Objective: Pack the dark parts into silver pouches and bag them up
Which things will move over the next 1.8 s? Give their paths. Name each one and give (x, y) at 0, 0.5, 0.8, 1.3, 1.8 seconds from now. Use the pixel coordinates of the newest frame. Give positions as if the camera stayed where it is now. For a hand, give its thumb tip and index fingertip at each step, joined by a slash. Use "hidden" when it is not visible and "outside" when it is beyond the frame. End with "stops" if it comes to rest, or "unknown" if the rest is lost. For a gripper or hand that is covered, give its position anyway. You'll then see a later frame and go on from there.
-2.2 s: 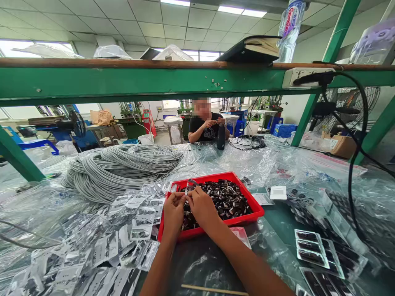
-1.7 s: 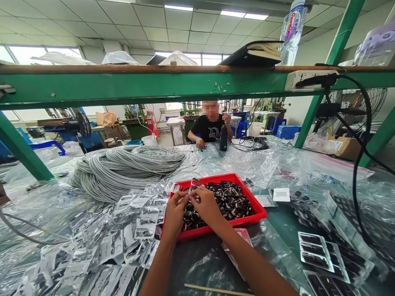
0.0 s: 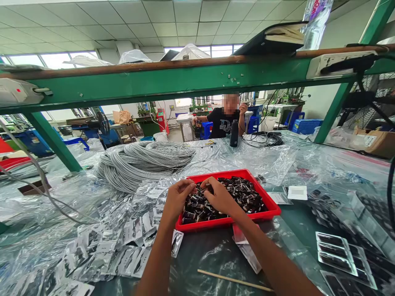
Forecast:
left hand: (197, 184)/(195, 185) (202, 184)/(200, 186) (201, 186)/(200, 188) (201, 183)/(203, 182) (204, 187)/(208, 181)
right hand: (206, 192)/(200, 189) (202, 189)/(197, 188) (201, 190)/(198, 187) (202, 186)/(204, 185) (205, 183)/(207, 183)

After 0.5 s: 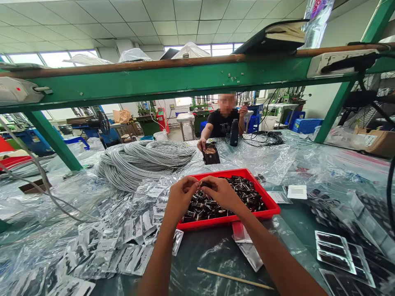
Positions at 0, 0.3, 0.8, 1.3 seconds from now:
left hand: (202, 183)/(200, 185) (201, 185)/(199, 187) (201, 182)/(203, 181) (204, 186)/(207, 180)
right hand: (201, 188)/(197, 187) (201, 189)/(197, 186) (201, 185)/(203, 184) (205, 183)/(207, 183)

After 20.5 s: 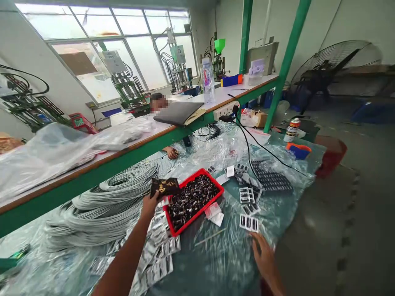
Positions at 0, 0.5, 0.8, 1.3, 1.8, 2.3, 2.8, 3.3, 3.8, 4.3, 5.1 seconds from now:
wooden stick: (210, 237) (210, 237) (210, 237) (210, 237) (210, 237) (226, 227) (220, 219) (208, 234) (209, 237) (216, 222) (213, 227)
black bag with gold print: (164, 187) (177, 159) stops
white-backed blister pack: (217, 219) (217, 219) (217, 219) (217, 219) (217, 219) (221, 218) (210, 244) (211, 251) (210, 250) (212, 243) (208, 248)
red and white card pack: (213, 210) (213, 210) (213, 210) (213, 210) (213, 210) (216, 217) (217, 221) (219, 226) stops
left hand: (161, 191)/(159, 192) (177, 161)/(177, 161) (178, 166)/(178, 165) (213, 256)/(214, 247) (223, 286)/(221, 279) (213, 224)/(213, 216) (213, 256)/(206, 241) (214, 253)/(208, 247) (213, 254)/(210, 250) (215, 254)/(206, 241) (210, 255)/(203, 241)
right hand: (254, 245)/(250, 239) (236, 210)/(235, 212) unknown

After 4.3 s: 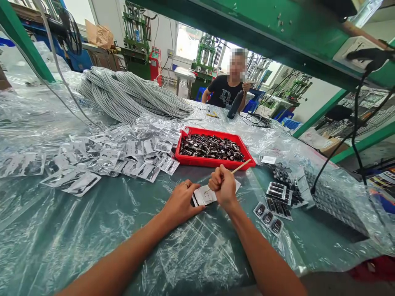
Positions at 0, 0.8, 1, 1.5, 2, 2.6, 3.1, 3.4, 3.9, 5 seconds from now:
wooden stick: (235, 171) (226, 174) (226, 173) (224, 175) (223, 175) (224, 177) (213, 181) (217, 176) (218, 174) (222, 177)
white-backed blister pack: (205, 195) (196, 196) (196, 195) (195, 196) (195, 195) (195, 198) (190, 198) (193, 199) (194, 196) (199, 198)
left hand: (202, 206)/(200, 188) (194, 202)/(195, 187) (194, 202)/(196, 187) (194, 202)/(195, 187) (193, 201)/(194, 186) (192, 202)/(193, 187) (191, 202)/(191, 187) (193, 203)/(193, 189) (197, 200)/(196, 191) (201, 204)/(199, 193)
right hand: (217, 165)/(220, 183) (218, 164)/(210, 180) (219, 164)/(210, 180) (217, 165)/(208, 180) (215, 165)/(206, 181) (215, 165)/(206, 181) (206, 168)/(198, 187) (209, 165)/(201, 183) (208, 167)/(205, 182) (207, 170)/(205, 186)

